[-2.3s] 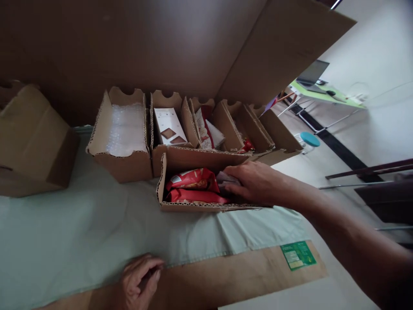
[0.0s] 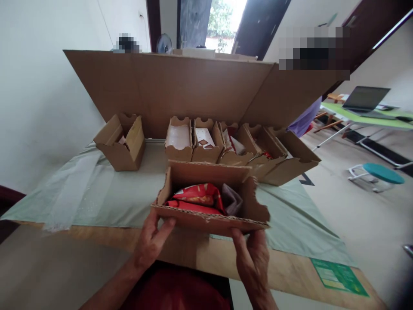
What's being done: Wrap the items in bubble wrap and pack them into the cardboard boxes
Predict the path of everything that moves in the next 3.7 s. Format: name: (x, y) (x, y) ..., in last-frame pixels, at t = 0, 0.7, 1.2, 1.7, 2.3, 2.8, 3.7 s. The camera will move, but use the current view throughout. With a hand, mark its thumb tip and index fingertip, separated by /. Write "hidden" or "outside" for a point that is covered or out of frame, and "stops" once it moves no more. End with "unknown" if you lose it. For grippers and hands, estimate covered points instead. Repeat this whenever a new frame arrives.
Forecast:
small folded bubble wrap wad: (232, 200) (169, 213) (158, 203) (153, 160) hidden hidden hidden
cardboard box with red packets: (208, 202) (161, 194) (149, 184) (148, 151) (153, 143) stops
cardboard box with red and white packets: (121, 142) (121, 142) (121, 142) (121, 142) (121, 142) (121, 142) (124, 167)
left hand: (172, 212)/(170, 198) (129, 186)/(126, 173) unknown
right hand: (234, 221)/(241, 204) (193, 239)/(185, 231) (166, 217)/(169, 194) (165, 182)/(161, 171) (166, 187)/(161, 186) (159, 181)/(154, 175) (128, 177)/(127, 179)

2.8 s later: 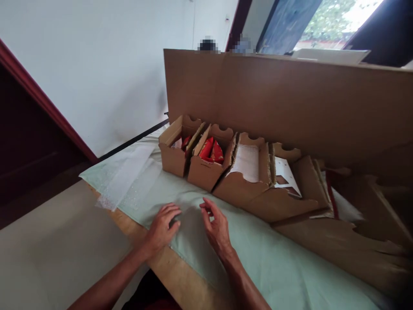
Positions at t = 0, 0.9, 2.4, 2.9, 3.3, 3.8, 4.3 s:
cardboard box with red and white packets: (181, 146) (167, 178) hidden (293, 257) (293, 257) (316, 278) outside
long bubble wrap sheet: (124, 179) (124, 179) (124, 179) (125, 172) (143, 192) (177, 238) (177, 238)
left hand: (178, 220)/(184, 212) (137, 217)/(130, 201) (179, 232)/(184, 222) (114, 199)/(115, 197) (149, 223)/(144, 232) (232, 262)/(226, 231) outside/(312, 263)
right hand: (204, 207)/(200, 197) (181, 201)/(178, 199) unknown

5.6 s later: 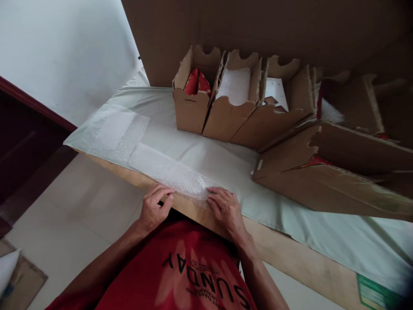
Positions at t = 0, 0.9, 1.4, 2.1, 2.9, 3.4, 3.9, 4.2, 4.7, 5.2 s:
long bubble wrap sheet: (171, 175) (197, 165) (194, 166) (200, 169) (200, 178) (210, 184) (207, 181) (205, 181) (203, 180) (215, 183)
left hand: (171, 193)/(175, 193) (187, 173)/(190, 166) (176, 164)/(175, 151) (186, 192)/(193, 181) (183, 192)/(198, 191) (178, 191)/(184, 183) (166, 167)/(164, 170) (167, 164)/(164, 167) (162, 165)/(159, 158) (187, 137)/(188, 130)
right hand: (210, 198)/(206, 199) (212, 183)/(213, 174) (213, 170)/(213, 160) (231, 197)/(225, 193) (236, 213)/(232, 207) (250, 203)/(243, 203) (250, 197)/(250, 208) (248, 197)/(252, 192) (244, 190)/(252, 186) (235, 217)/(233, 221)

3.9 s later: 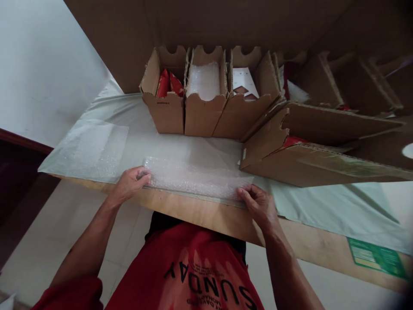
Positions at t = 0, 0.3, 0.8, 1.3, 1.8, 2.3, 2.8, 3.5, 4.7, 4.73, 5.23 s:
long bubble wrap sheet: (195, 180) (194, 180) (192, 180) (203, 180) (199, 181) (196, 183) (198, 184) (187, 167) (187, 176) (188, 176) (189, 171)
left hand: (151, 175)/(151, 178) (153, 171)/(151, 174) (148, 173)/(145, 166) (168, 140)/(168, 132) (192, 216)/(203, 191) (192, 217)/(202, 196) (195, 209)/(201, 202) (180, 181)/(180, 186) (183, 194)/(185, 198) (182, 194)/(184, 196) (179, 177)/(180, 168)
right hand: (239, 188)/(241, 198) (237, 187)/(241, 182) (233, 182)/(240, 176) (227, 211)/(227, 215) (226, 216)/(228, 219) (225, 216)/(231, 199) (229, 214)/(235, 202) (197, 179)/(198, 175) (198, 198)/(191, 189) (198, 195)/(192, 188) (196, 186)/(197, 174)

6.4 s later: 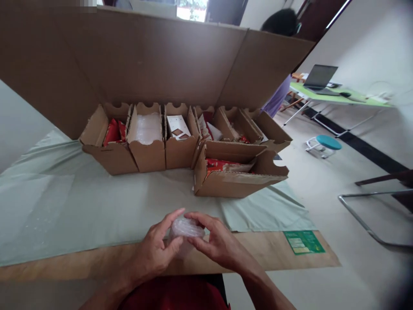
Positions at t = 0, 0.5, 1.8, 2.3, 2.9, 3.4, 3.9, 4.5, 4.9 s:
cardboard box with red and white packets: (236, 171) (236, 171) (236, 171) (239, 170) (206, 181) (165, 192) (49, 210) (42, 178) (69, 138)
long bubble wrap sheet: (187, 229) (295, 158) (211, 178) (217, 175) (181, 189) (139, 205) (46, 229) (56, 177) hidden
left hand: (178, 235)/(181, 209) (220, 184)/(229, 183) (214, 189)/(225, 185) (212, 186)/(199, 161) (180, 200)/(177, 182) (124, 238)/(124, 217) (69, 249)/outside (72, 200)/outside (91, 159)/(29, 154)
right hand: (188, 237)/(184, 219) (312, 157)/(318, 148) (218, 176)/(219, 178) (279, 189)/(279, 173) (231, 198)/(229, 193) (187, 207)/(191, 198) (87, 186)/(99, 161) (82, 193)/(88, 178) (108, 197)/(106, 193)

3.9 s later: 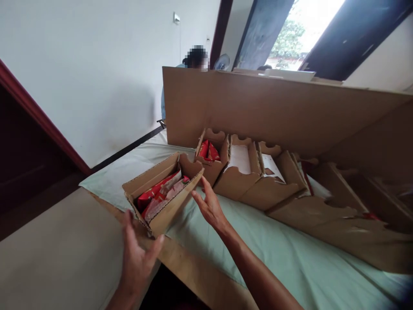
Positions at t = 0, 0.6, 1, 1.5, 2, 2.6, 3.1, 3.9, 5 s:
cardboard box with red and white packets: (164, 194) (163, 169) (180, 147) stops
long bubble wrap sheet: (158, 207) (170, 172) hidden hidden hidden hidden hidden hidden hidden
clear bubble wrap sheet: (137, 181) (137, 181) (137, 181) (137, 181) (131, 180) (124, 168) (127, 169) (128, 177) (131, 182)
left hand: (161, 230)/(128, 208) (172, 193)/(135, 181) (185, 166)/(160, 150) (185, 173)/(162, 158) (148, 194)/(147, 188) (114, 173)/(118, 173) (129, 170)/(132, 169) (142, 179)/(140, 170) (137, 161)/(143, 158)
right hand: (192, 190)/(197, 172) (180, 192)/(180, 180) (186, 202)/(184, 198) (189, 202)/(185, 200) stops

